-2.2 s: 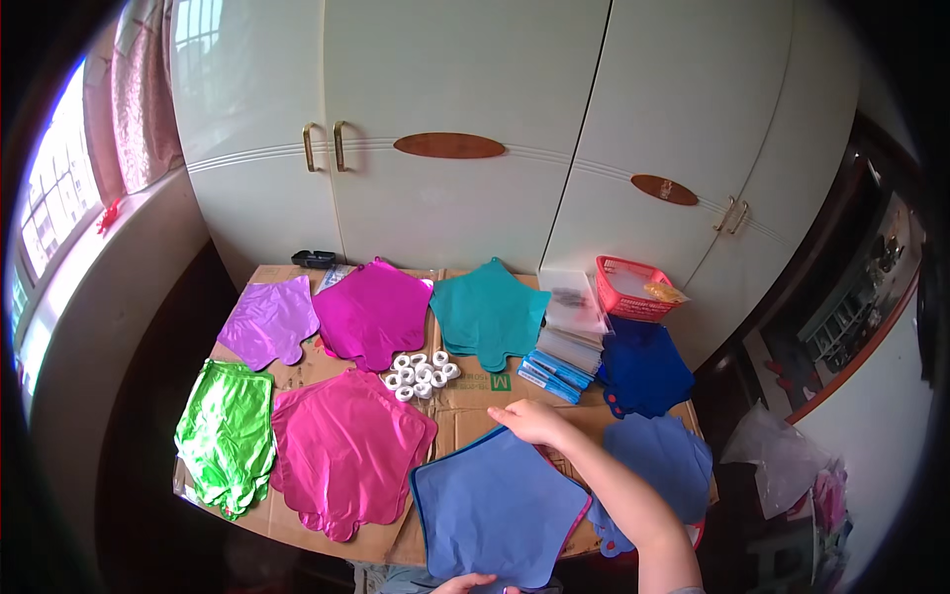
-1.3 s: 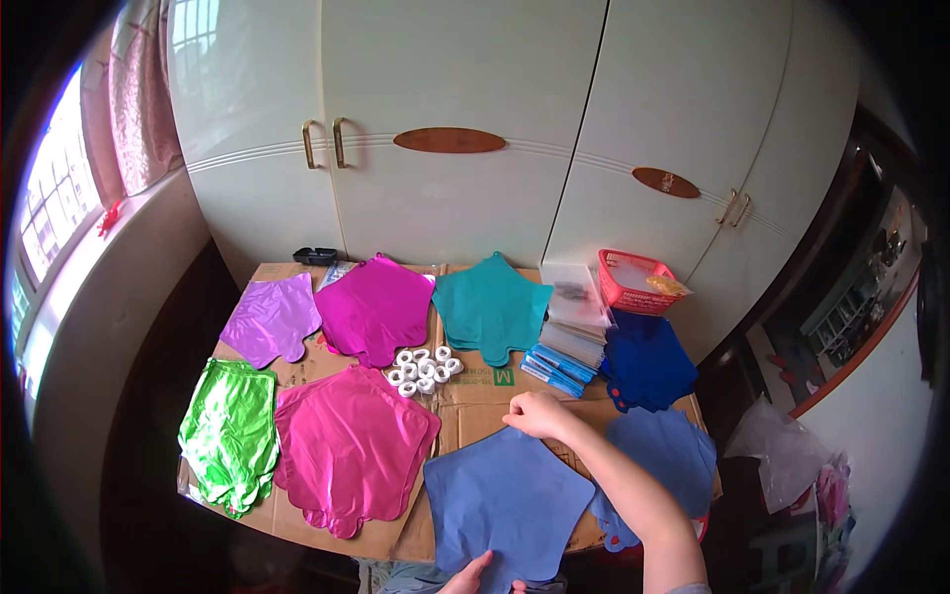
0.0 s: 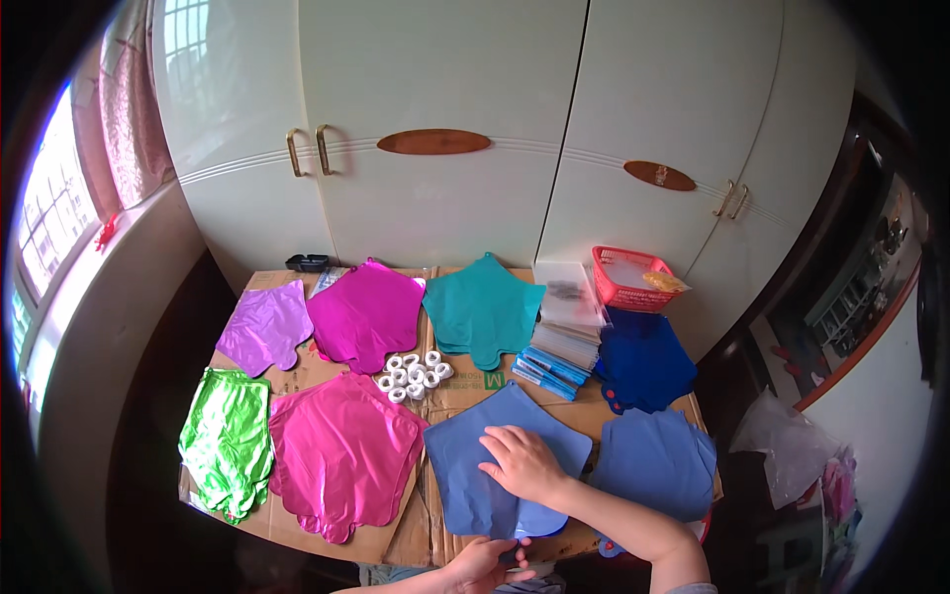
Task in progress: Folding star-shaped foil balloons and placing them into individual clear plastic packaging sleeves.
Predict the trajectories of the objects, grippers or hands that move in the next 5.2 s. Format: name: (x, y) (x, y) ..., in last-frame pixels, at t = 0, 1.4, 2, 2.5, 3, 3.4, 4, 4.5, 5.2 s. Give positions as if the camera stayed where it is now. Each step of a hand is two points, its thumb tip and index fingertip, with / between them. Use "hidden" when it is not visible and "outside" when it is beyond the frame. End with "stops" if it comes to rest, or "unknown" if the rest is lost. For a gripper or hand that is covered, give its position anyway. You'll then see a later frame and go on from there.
left hand: (513, 540)/(527, 545) (469, 482)/(449, 482) (488, 496)/(476, 492) (462, 484)/(431, 473) (472, 499)/(460, 493) (484, 505)/(478, 496) (481, 503)/(492, 460) (477, 508)/(493, 447) (480, 511)/(492, 444)
right hand: (482, 466)/(485, 439) (480, 481)/(474, 441) (493, 469)/(484, 436) (475, 495)/(472, 438) (478, 483)/(478, 434) (498, 453)/(495, 432) (499, 444)/(509, 437) (500, 444)/(509, 437) (500, 443)/(509, 418)

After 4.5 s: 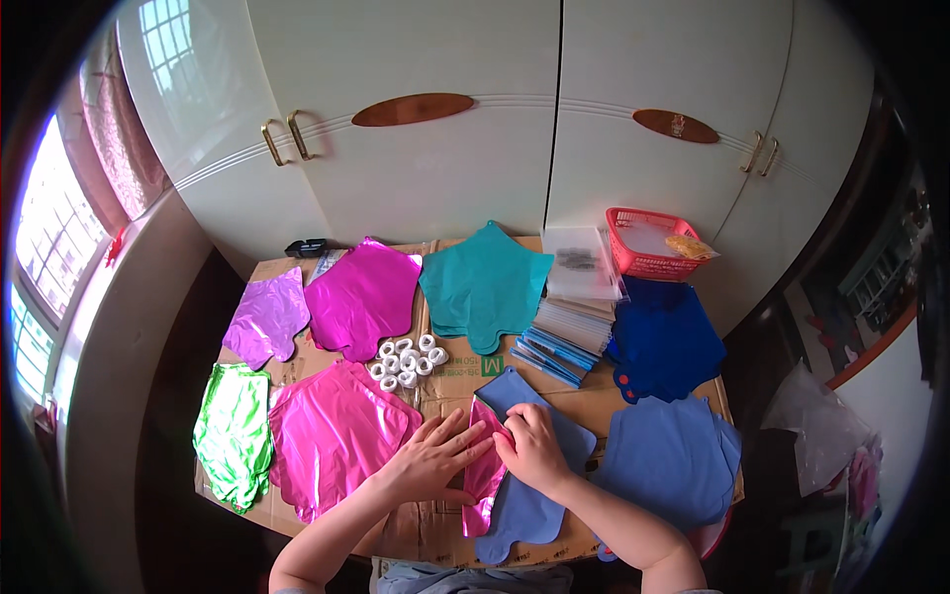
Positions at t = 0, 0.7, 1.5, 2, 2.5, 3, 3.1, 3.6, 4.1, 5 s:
left hand: (473, 502)/(492, 438) (476, 505)/(491, 434) (455, 455)/(440, 443) (449, 463)/(432, 462) (461, 470)/(445, 464) (489, 475)/(482, 464) (495, 477)/(484, 462) (474, 487)/(480, 430) (476, 500)/(489, 423) (469, 504)/(491, 422)
right hand: (499, 435)/(509, 427) (500, 433)/(508, 407) (483, 454)/(477, 434) (484, 455)/(474, 433) (486, 456)/(473, 431) (498, 439)/(495, 415) (498, 436)/(498, 415) (500, 429)/(497, 418) (507, 429)/(501, 426) (475, 526)/(477, 496)

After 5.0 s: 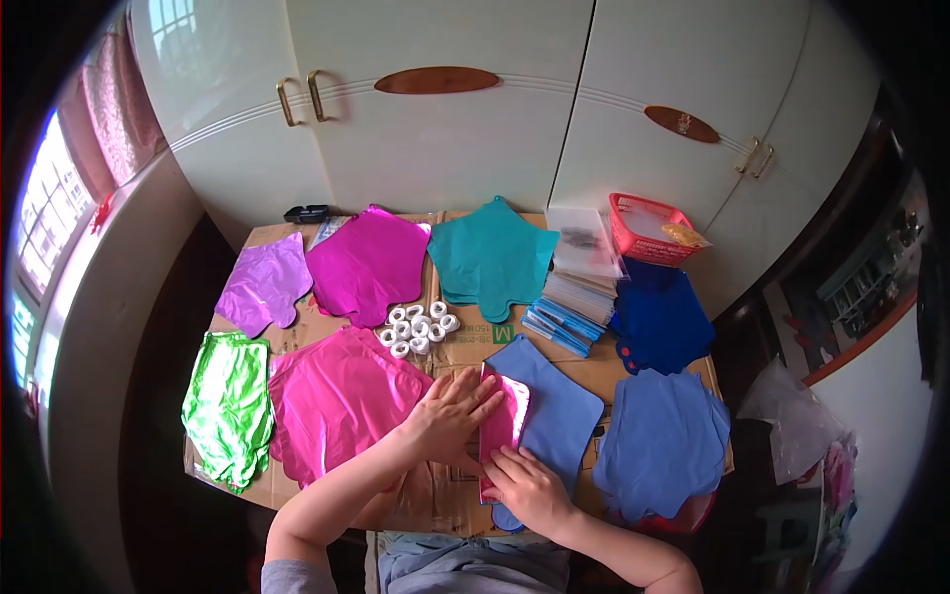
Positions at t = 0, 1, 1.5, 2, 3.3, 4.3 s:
stack of blue and pink star foil balloons: (530, 431) (533, 428) (529, 425) hidden (531, 428) (511, 421)
left hand: (478, 473)/(501, 390) (487, 457)/(516, 401) (491, 484)/(522, 414) unknown
right hand: (486, 494)/(488, 464) (493, 501)/(479, 483) (509, 527)/(499, 512) (545, 418)/(551, 396) (569, 403)/(576, 387) (514, 463)/(521, 432)

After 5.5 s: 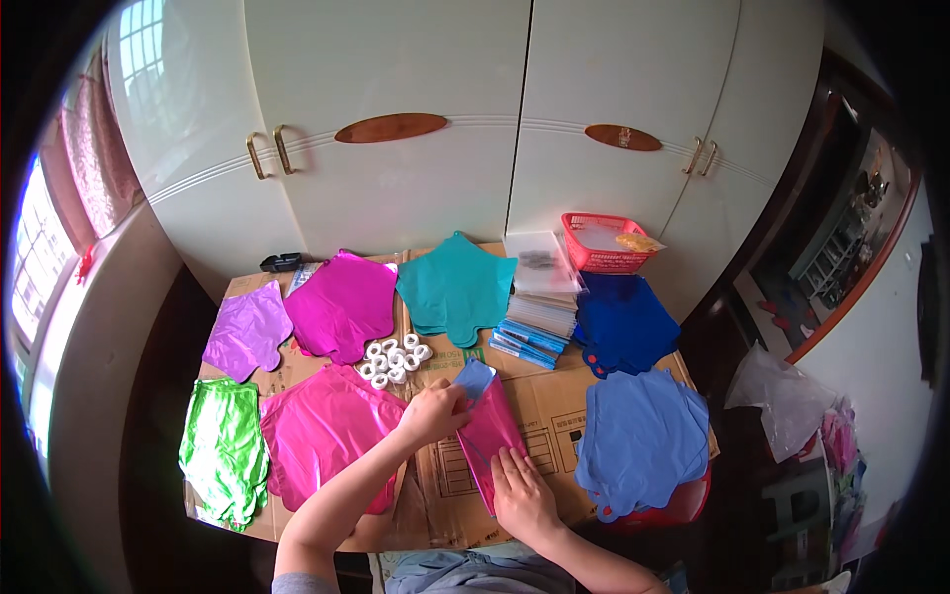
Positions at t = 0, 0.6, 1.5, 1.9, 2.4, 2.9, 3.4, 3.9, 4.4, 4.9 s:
left hand: (466, 416)/(459, 407) (512, 443)/(517, 403) (504, 428)/(503, 383) (500, 398)/(496, 359) (497, 460)/(491, 412) (493, 450)/(478, 394) (482, 427)/(459, 397) (480, 449)/(459, 435) (468, 439)/(455, 425) (468, 440)/(456, 428)
right hand: (498, 487)/(498, 460) (499, 489)/(498, 461) (504, 463)/(509, 436) (509, 461)/(509, 429) (514, 460)/(514, 426) (512, 457)/(514, 423) (510, 465)/(513, 430) (505, 465)/(503, 436) (490, 453)/(484, 429) (497, 455)/(494, 434)

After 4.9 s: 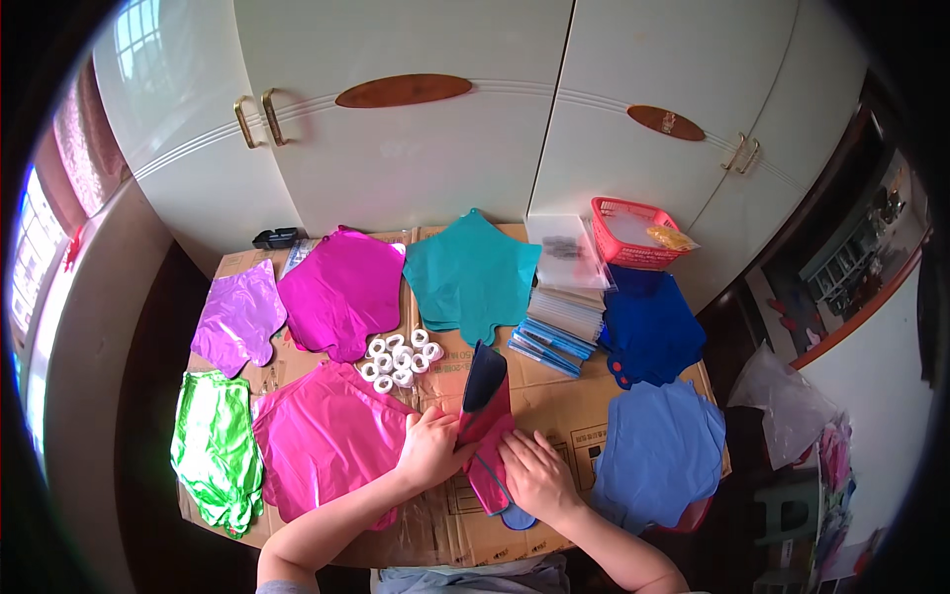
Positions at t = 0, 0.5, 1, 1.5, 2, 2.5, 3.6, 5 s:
stack of blue and pink star foil balloons: (488, 437) (488, 440) (489, 441) (508, 465) (517, 475) (515, 477) (515, 477) (493, 490)
left hand: (476, 449)/(464, 435) (468, 452)/(459, 440) (470, 448)/(463, 440) (464, 462)/(475, 446) (461, 471)/(479, 446) (459, 473)/(479, 446) (460, 479)/(482, 449) (462, 520)/(478, 506)
right hand: (507, 468)/(505, 445) (509, 464)/(508, 438) (511, 463)/(509, 434) (508, 470)/(509, 436) (514, 475)/(518, 440) (535, 461)/(528, 437) (553, 460)/(521, 451) (483, 524)/(489, 453)

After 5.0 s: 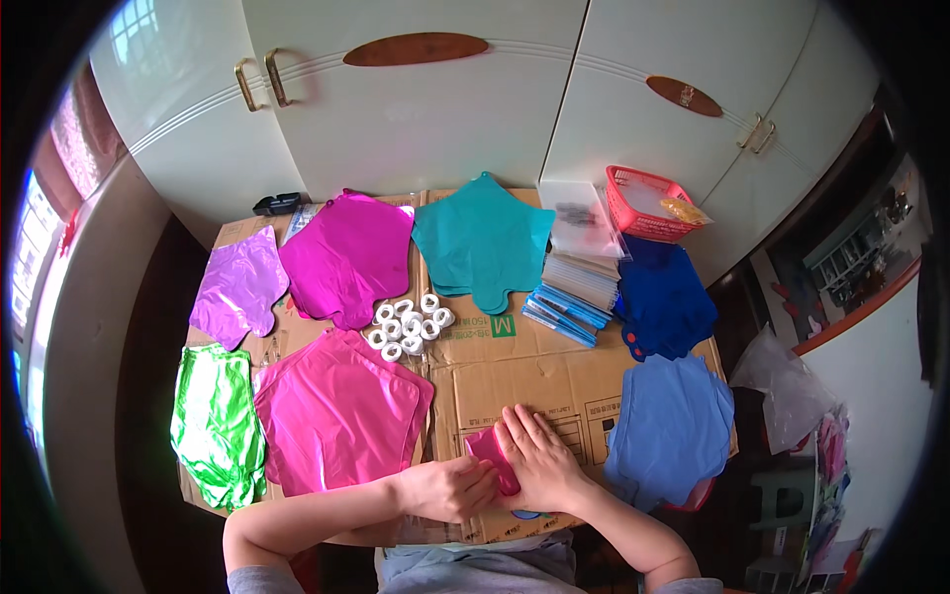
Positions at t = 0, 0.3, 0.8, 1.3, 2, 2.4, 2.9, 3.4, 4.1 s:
stack of blue and pink star foil balloons: (505, 463) (503, 499) (508, 507) (491, 448) (503, 438) (511, 428) (509, 427) (502, 429) (510, 428)
left hand: (473, 494)/(490, 480) (476, 537)/(487, 521) (459, 519)/(466, 515) (450, 450)/(446, 453) (468, 441)/(463, 442) (482, 424)/(475, 426) (482, 424)/(463, 419) (475, 425)/(458, 417) (498, 480)/(504, 432)
right hand: (493, 499)/(501, 424) (491, 535)/(498, 458) (548, 529)/(501, 481) (528, 447)/(517, 451) (537, 418)/(541, 408) (535, 421)/(543, 416) (534, 413)/(546, 402) (507, 450)/(510, 417) (548, 422)/(546, 397)

